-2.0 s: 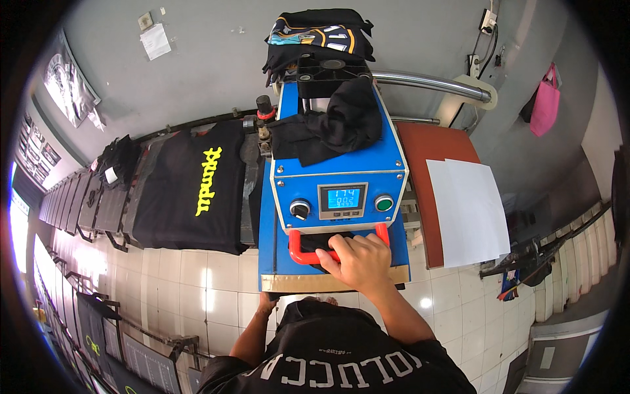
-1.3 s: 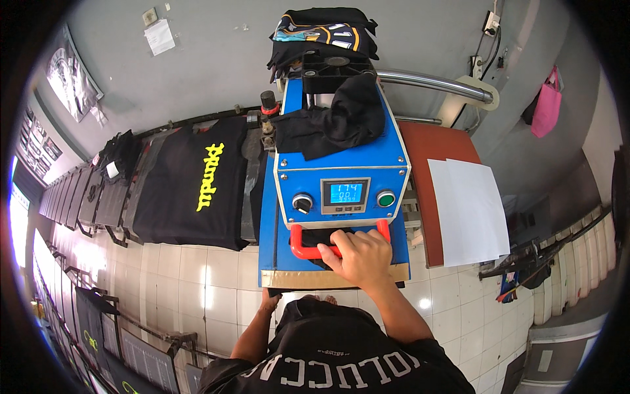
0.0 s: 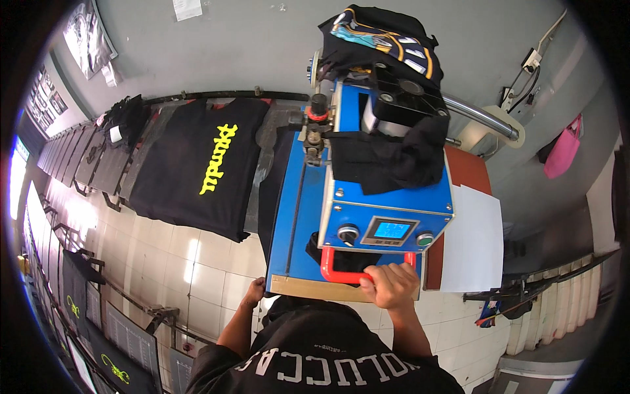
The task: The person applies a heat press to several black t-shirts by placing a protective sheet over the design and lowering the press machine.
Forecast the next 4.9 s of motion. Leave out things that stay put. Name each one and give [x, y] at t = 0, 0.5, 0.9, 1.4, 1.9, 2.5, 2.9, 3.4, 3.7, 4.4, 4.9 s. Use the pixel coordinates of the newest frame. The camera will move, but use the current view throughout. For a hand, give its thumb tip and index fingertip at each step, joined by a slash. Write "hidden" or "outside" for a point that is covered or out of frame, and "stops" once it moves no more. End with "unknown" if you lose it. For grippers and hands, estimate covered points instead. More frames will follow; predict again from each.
blue heat press head with red handle: [374, 195] [428, 198] [467, 205] [487, 207] [443, 189] stops
black t-shirt with neon lettering: [272, 197] [272, 197] [272, 197] [342, 230] [324, 210] [230, 205] [170, 124] [147, 88] [109, 137] [157, 172] [181, 168]
white protective sheet: hidden [365, 206] [365, 206] [365, 206] [362, 202] [306, 176] [201, 83] [151, 39] [145, 111] [189, 162] [195, 164]
left hand: [272, 282]/[274, 283] [261, 277]/[263, 282] [260, 277]/[263, 279] [258, 275]/[262, 276] [212, 258]/[220, 248] [108, 168]/[119, 155] [78, 99]/[82, 98] [76, 98]/[81, 93] [80, 153]/[85, 147] [127, 208]/[131, 209] [131, 209]/[134, 210]
right hand: [362, 275]/[375, 274] [457, 262]/[454, 271] [485, 257]/[484, 262] [493, 254]/[506, 250] [400, 287]/[393, 287] [521, 208]/[513, 184] [235, 8]/[240, 10] [175, 23]/[181, 20] [175, 139]/[181, 134] [217, 234]/[220, 235] [214, 238]/[216, 242]

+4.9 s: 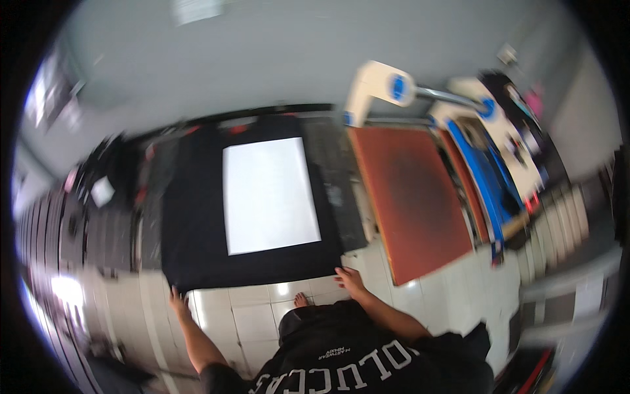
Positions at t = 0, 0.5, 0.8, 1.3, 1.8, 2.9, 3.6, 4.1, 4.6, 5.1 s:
black t-shirt with neon lettering: [251, 207] [263, 205] [263, 205] hidden hidden hidden hidden hidden hidden hidden
white protective sheet: [270, 195] [289, 201] [289, 201] hidden hidden hidden hidden hidden hidden hidden
stack of black printed t-shirts: hidden [453, 379] [453, 379] [453, 379] [453, 379] [476, 393] [429, 386] [425, 385] [435, 385] [428, 377]
left hand: [173, 285]/[174, 283] [215, 207]/[211, 199] [413, 241]/[412, 242] [422, 355]/[417, 355] [427, 362]/[415, 362] [503, 359]/[499, 360] [477, 353]/[480, 345] [486, 360]/[479, 353] [489, 373]/[489, 369] [483, 365]/[495, 359]
right hand: [337, 269]/[336, 272] [363, 296]/[358, 299] [441, 328]/[439, 325] outside outside outside outside outside outside [458, 391]/outside

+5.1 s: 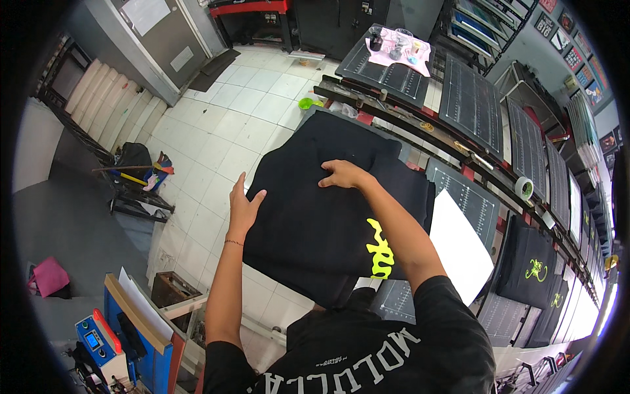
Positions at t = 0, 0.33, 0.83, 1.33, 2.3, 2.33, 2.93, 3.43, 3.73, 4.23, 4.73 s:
stack of black printed t-shirts: [325, 217] [320, 219] [329, 215] [343, 236] [249, 283] [253, 272] [310, 204] [305, 223] stops
black t-shirt with neon lettering: hidden hidden hidden hidden hidden hidden [311, 204] [320, 222] stops
left hand: [262, 192]/[242, 172] [267, 182]/[263, 171] [259, 249]/[259, 229] [225, 268]/[223, 257] [61, 197]/[68, 185] [72, 189]/[77, 180] [239, 129]/[226, 119] [324, 272]/[318, 257] [329, 319]/[325, 310] [312, 357]/[307, 350] [312, 370]/[307, 365]
right hand: [320, 186]/[324, 169] [341, 225]/[343, 213] [375, 202]/[363, 176] [426, 201]/[427, 187] [422, 310]/[436, 251] [402, 284]/[411, 236] [373, 158]/[384, 150] [389, 172]/[393, 164] [376, 273]/[378, 271] [361, 296]/[365, 297] [363, 292]/[366, 292]

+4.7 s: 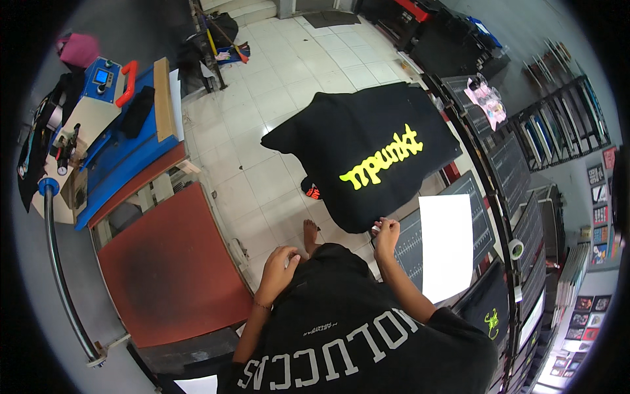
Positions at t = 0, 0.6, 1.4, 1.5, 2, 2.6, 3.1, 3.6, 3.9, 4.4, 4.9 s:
black t-shirt with neon lettering: [366, 156] [366, 157] [362, 147] [362, 149] [363, 121] [83, 280] [89, 363] [176, 308] [187, 304] [193, 287] [186, 289]
left hand: [298, 258]/[296, 251] [313, 266]/[312, 258] [287, 187]/[310, 192] [287, 183]/[297, 194] [236, 121]/[252, 116] unknown
right hand: [384, 217]/[385, 220] [353, 221]/[353, 223] [380, 165]/[373, 176] [379, 151]/[368, 160] [467, 108]/[448, 76] unknown

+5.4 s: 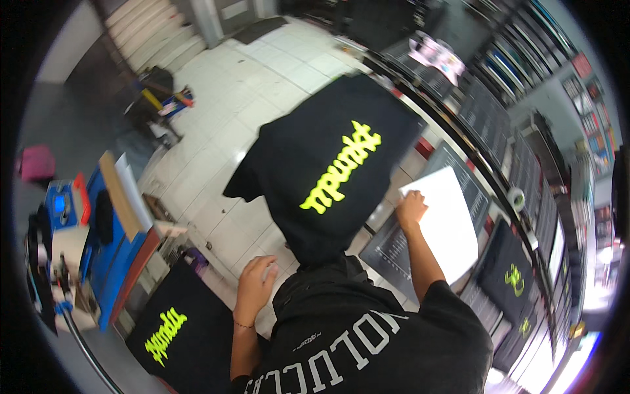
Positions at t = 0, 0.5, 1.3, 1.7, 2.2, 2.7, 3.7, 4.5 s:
blue heat press head with red handle: [84, 241] [84, 241] [84, 241] [85, 243] [86, 253] [93, 245] [97, 253] [83, 293]
white protective sheet: outside outside outside outside outside outside outside [215, 373]
white protective sheet: [443, 222] [190, 266] [173, 337] [175, 334] [166, 329] [142, 307] hidden hidden
left hand: [273, 267]/[272, 260] [278, 260]/[256, 251] [191, 362]/[197, 363] [195, 363]/[203, 363] [193, 353]/[198, 354] [179, 321]/[179, 324] [243, 370]/[245, 371] [244, 387]/[244, 387]
right hand: [403, 199]/[414, 195] [216, 233]/[221, 237] [90, 195]/[87, 186] [96, 222]/[90, 209] [99, 235]/[88, 218] [76, 184]/[64, 178] [78, 184]/[65, 183] [226, 375]/[215, 379]

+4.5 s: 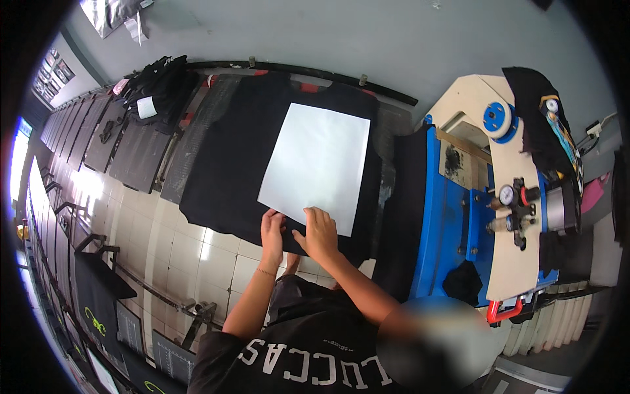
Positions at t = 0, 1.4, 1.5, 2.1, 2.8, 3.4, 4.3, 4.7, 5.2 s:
black t-shirt with neon lettering: [276, 167] [276, 167] [276, 167] [276, 167] [281, 172] [291, 170] [292, 176] [288, 172] [270, 161]
white protective sheet: [317, 167] [363, 126] [320, 147] [242, 378] hidden hidden hidden hidden hidden
pile of black t-shirts with neon lettering: hidden hidden hidden hidden hidden hidden [283, 160] [276, 164] [229, 138]
left hand: [279, 215]/[279, 209] [315, 171]/[319, 160] [276, 193]/[280, 187] outside [165, 348]/[153, 350] [216, 146]/[210, 134] [209, 145]/[210, 151] [203, 144]/[203, 148] [127, 115]/[136, 117]
right hand: [302, 228]/[310, 213] [355, 152]/[361, 149] [281, 220]/[283, 214] [244, 323]/[240, 309] [358, 130]/[367, 129] [373, 101]/[379, 102] [365, 185]/[370, 189] [370, 178]/[371, 182] [451, 182]/[447, 170]

